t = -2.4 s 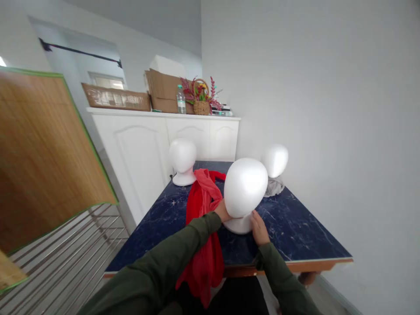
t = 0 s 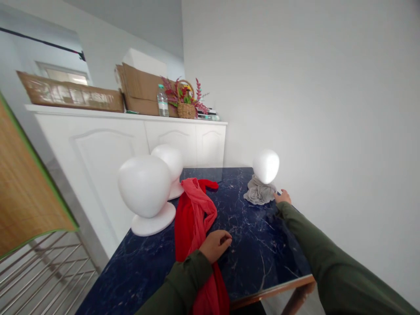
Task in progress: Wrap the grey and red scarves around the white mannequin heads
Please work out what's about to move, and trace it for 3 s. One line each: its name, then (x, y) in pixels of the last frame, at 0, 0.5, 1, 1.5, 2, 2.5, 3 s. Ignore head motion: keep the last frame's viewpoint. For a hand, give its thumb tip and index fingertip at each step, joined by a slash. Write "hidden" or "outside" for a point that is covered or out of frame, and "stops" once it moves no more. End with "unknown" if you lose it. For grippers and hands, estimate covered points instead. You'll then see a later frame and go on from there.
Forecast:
white mannequin head: (266, 170) (268, 173) (270, 177) (274, 183) (291, 226) (245, 205) (251, 211)
grey scarf: (259, 192) (262, 199) (266, 207) (271, 219) (276, 275) (252, 269) (257, 275)
left hand: (230, 240)/(232, 241) (230, 243)/(234, 243) (230, 241)/(233, 241) (229, 239)/(231, 235) (240, 268)/(233, 227) (237, 259)/(230, 247) (238, 262)/(239, 258)

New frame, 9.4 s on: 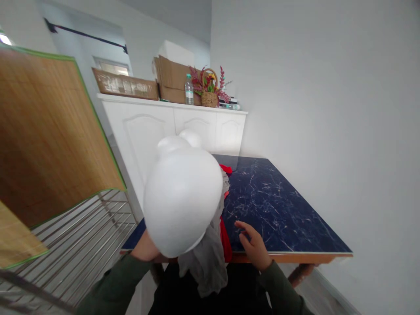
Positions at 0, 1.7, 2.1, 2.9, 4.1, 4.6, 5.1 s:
white mannequin head: (183, 201) (145, 197) stops
left hand: (171, 221)/(178, 208) (243, 198)/(245, 198) (235, 197)/(236, 193) stops
right hand: (241, 236)/(236, 223) (235, 202)/(232, 203) (233, 195)/(231, 197) stops

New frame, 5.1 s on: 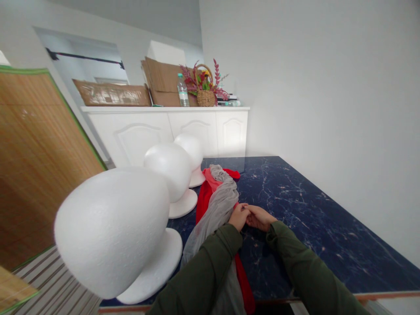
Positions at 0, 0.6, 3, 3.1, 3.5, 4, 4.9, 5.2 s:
white mannequin head: (117, 234) (117, 234) hidden hidden (272, 193) (279, 203) stops
grey scarf: (215, 211) (215, 211) (215, 211) (215, 211) (215, 211) (215, 211) (215, 245) (209, 247)

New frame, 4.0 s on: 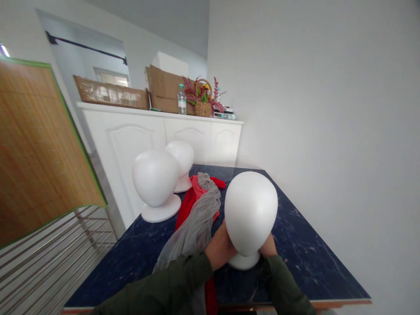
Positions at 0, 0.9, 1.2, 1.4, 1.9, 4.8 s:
grey scarf: (194, 227) (190, 251) (184, 253) (181, 255) (201, 290) (265, 277)
left hand: (245, 247)/(241, 217) (191, 204)/(192, 206) (182, 193)/(189, 191) (181, 203)/(184, 196) unknown

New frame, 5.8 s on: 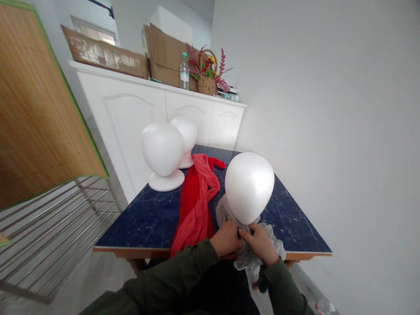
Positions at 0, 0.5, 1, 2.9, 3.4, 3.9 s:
white mannequin head: (249, 190) (249, 190) (249, 190) hidden (275, 160) (278, 160)
grey scarf: (245, 245) (238, 243) (241, 236) hidden (266, 195) (266, 189)
left hand: (244, 239)/(252, 225) (247, 227)/(248, 232) (238, 219)/(243, 221) (242, 212)/(243, 206) stops
right hand: (241, 231)/(240, 229) (249, 224)/(239, 220) (255, 230)/(253, 227) unknown

